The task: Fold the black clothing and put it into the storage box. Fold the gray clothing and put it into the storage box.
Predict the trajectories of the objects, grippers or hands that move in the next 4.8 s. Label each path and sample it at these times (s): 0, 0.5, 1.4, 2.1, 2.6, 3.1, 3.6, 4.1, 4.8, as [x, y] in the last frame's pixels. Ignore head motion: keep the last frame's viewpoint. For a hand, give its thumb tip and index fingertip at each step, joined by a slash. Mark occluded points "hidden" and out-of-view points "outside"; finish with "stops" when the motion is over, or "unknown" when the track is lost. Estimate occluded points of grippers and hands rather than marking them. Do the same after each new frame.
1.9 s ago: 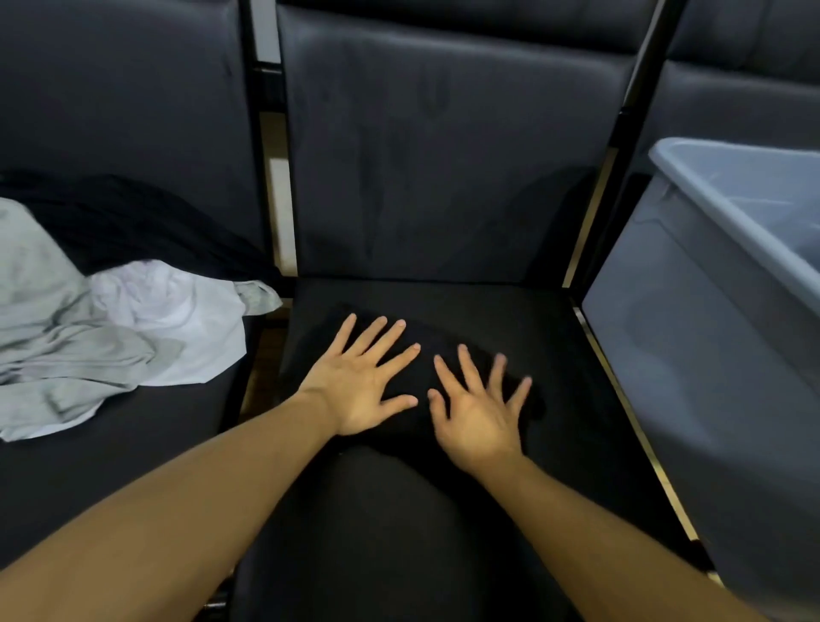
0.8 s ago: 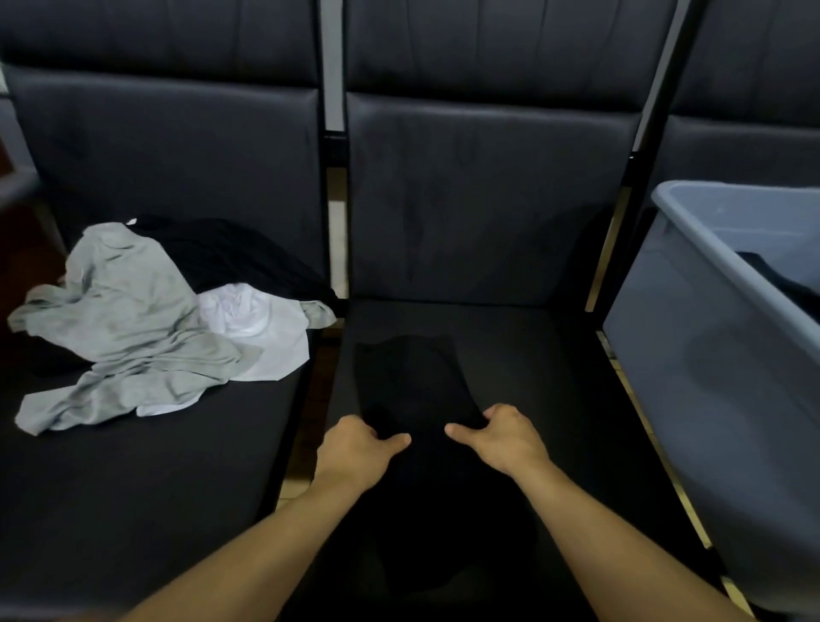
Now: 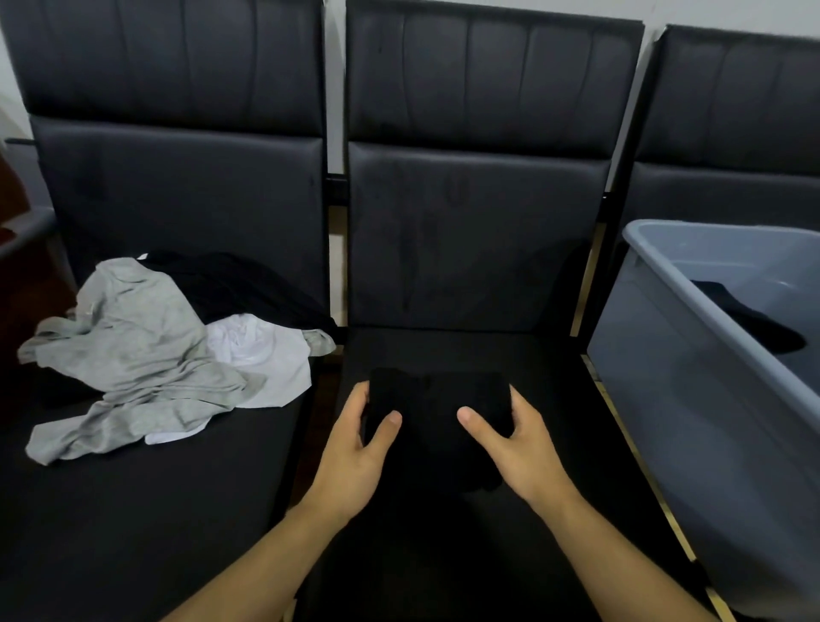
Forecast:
black garment: [436, 430] [418, 476] [417, 459] [424, 460] [421, 462] [469, 433] outside outside hidden
left hand: [398, 409]/[400, 382] [389, 448]/[370, 429] [397, 468]/[409, 443] [400, 457]/[360, 443] [397, 457]/[377, 444] [448, 421]/[438, 412] outside outside [468, 339]/[468, 354]
right hand: [459, 409]/[461, 386] [438, 450]/[470, 431] [413, 476]/[418, 445] [445, 463]/[473, 462] [438, 466]/[466, 458] [503, 417]/[517, 401] outside outside [554, 330]/[548, 339]

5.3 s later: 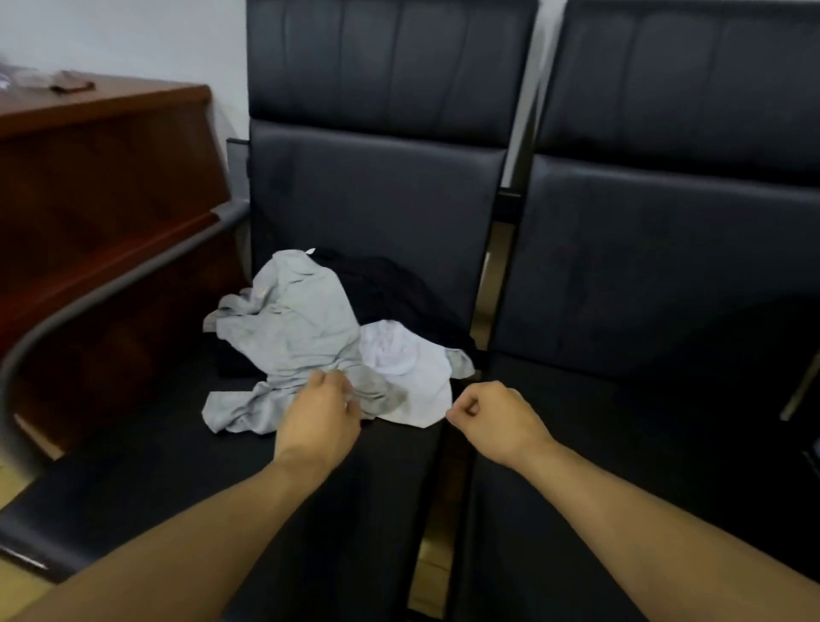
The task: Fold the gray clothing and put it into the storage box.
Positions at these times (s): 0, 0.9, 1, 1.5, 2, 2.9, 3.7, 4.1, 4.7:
gray sleeveless top: [295, 336] [324, 367] [340, 362] [695, 433] outside [684, 584] [811, 596] outside outside
left hand: [351, 394]/[345, 389] [350, 275]/[349, 281] [364, 246]/[363, 253] [681, 32]/[648, 64] outside/[814, 128] [646, 574]/[633, 546] [576, 401]/[629, 385] [469, 307]/[491, 289] [530, 445]/[498, 435]
right hand: [449, 412]/[453, 425] [360, 307]/[362, 311] [391, 278]/[388, 284] [690, 307]/[698, 284] outside outside outside outside outside

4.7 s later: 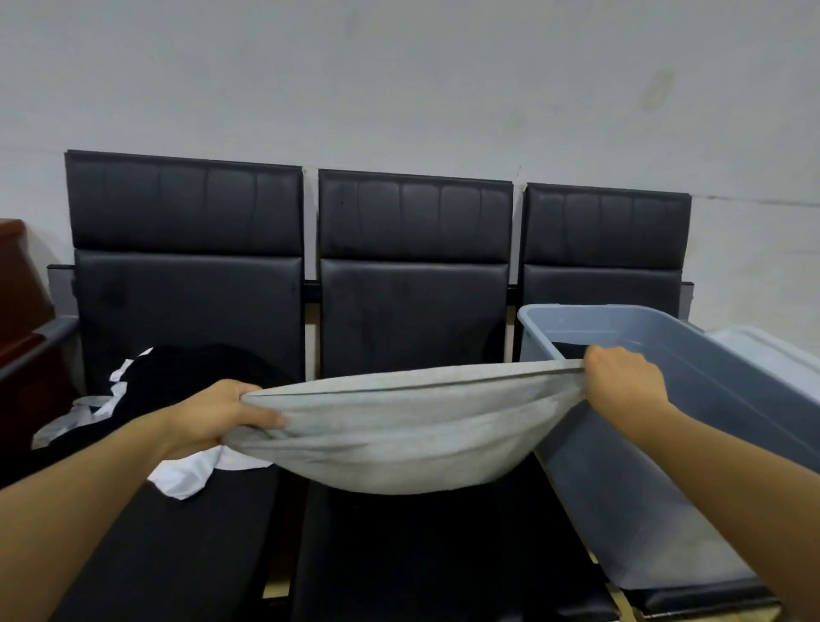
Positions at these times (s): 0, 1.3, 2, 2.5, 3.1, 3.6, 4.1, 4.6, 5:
gray sleeveless top: [410, 430] [396, 388] [394, 353] [395, 521] [375, 505] [379, 519] [388, 474] [392, 483] [394, 482]
left hand: [287, 425]/[275, 427] [298, 325]/[316, 319] [249, 344]/[288, 330] [214, 548]/[227, 551] [243, 494]/[234, 524] [232, 472]/[251, 495] [270, 390]/[277, 423] [317, 413]/[313, 403] [369, 446]/[365, 443]
right hand: [608, 378]/[605, 377] [503, 302]/[494, 290] [552, 305]/[522, 302] [566, 521]/[538, 517] [512, 479]/[515, 494] [523, 471]/[519, 489] [480, 383]/[488, 413] [452, 406]/[455, 402] [434, 431]/[434, 433]

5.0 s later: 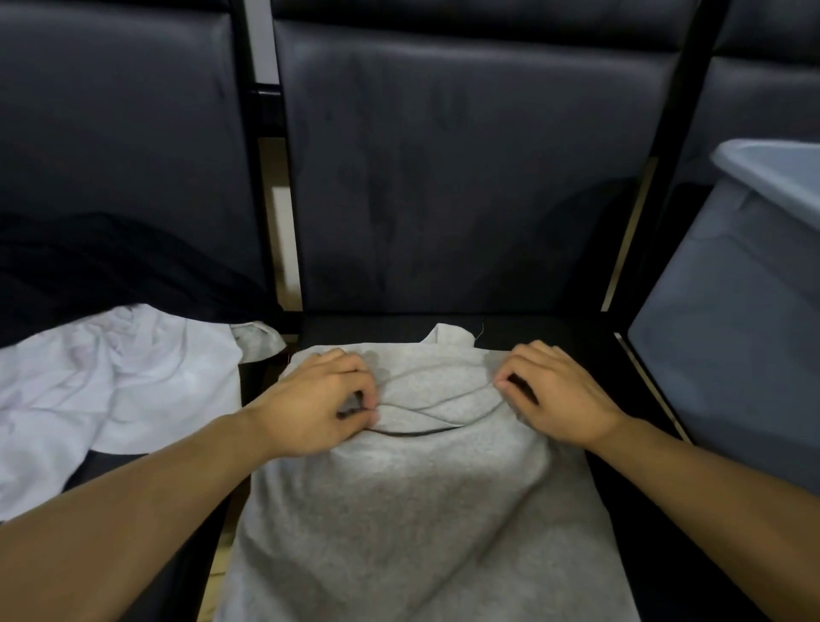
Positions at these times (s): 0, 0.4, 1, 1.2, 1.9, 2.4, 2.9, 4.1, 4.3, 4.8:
gray sleeveless top: [429, 487] [419, 479] [418, 465] [423, 473] [450, 549] [446, 546] [446, 553] [441, 583] [441, 582] [432, 584]
left hand: [383, 416]/[375, 409] [360, 319]/[349, 329] [476, 514]/[433, 481] [484, 529]/[446, 480] [355, 552]/[416, 510] [335, 450]/[290, 448] [347, 458]/[317, 493] [288, 456]/[298, 419] [296, 498]/[271, 451] outside/[409, 551]
right hand: [499, 384]/[499, 386] [462, 374]/[470, 376] [416, 388]/[397, 358] [440, 390]/[430, 356] [508, 494]/[547, 470] [553, 478]/[614, 474] [545, 513]/[578, 495] [566, 454]/[581, 425] [566, 498]/[603, 457] [490, 576]/[472, 515]

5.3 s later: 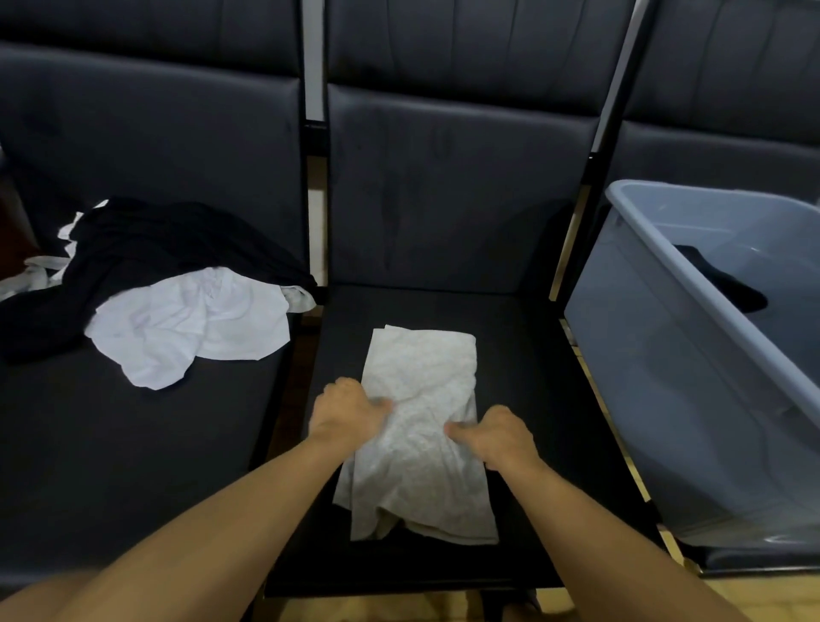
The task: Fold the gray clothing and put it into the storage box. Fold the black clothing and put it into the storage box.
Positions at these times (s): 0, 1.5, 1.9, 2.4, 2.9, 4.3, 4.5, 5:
gray sleeveless top: [420, 436] [419, 445] [408, 430] [414, 429] [442, 394] outside hidden hidden
left hand: [390, 399]/[354, 399] [425, 423]/[424, 424] [394, 424]/[408, 405] [390, 399]/[352, 387] [423, 359]/[406, 352] [738, 282]/[722, 294] [606, 262]/[590, 276] [183, 323]/[175, 326]
right hand: [442, 423]/[476, 429] [437, 405]/[431, 387] [417, 430]/[424, 404] [438, 409]/[458, 418] [472, 371]/[480, 376] outside [717, 260]/[725, 282] [307, 296]/[315, 307]

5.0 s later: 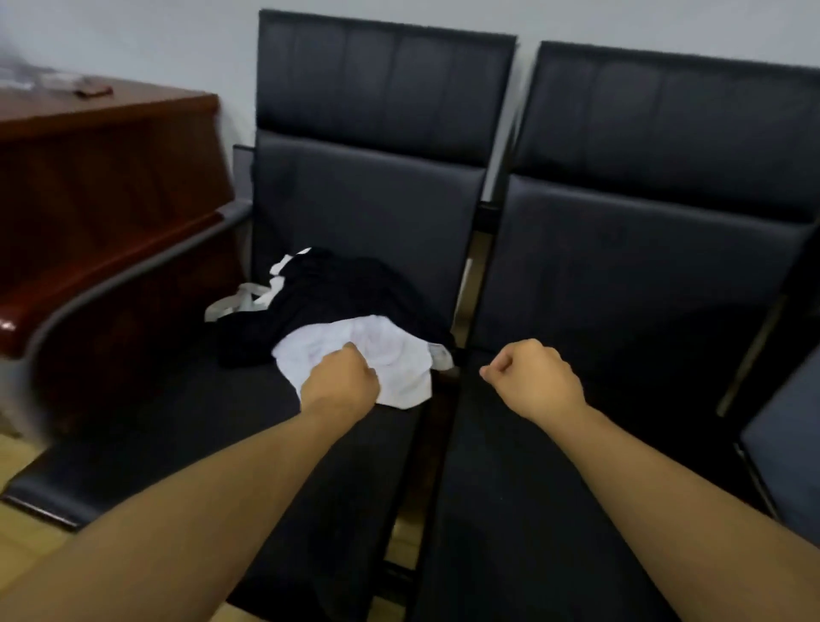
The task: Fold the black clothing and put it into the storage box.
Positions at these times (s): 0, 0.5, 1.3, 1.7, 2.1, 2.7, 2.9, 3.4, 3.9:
black sleeveless top: [340, 289] [340, 289] [374, 288] [379, 272] [542, 240] [656, 385] [695, 417] [644, 361] [609, 394]
left hand: [367, 366]/[357, 366] [326, 350]/[311, 338] [335, 258]/[338, 264] [320, 115]/[330, 130] [476, 14]/[475, 34] outside/[793, 173] outside [721, 164]/[713, 213] [590, 186]/[585, 214]
right hand: [483, 366]/[489, 378] [401, 369]/[402, 351] [388, 326]/[396, 303] [470, 239]/[462, 247] outside outside outside outside outside

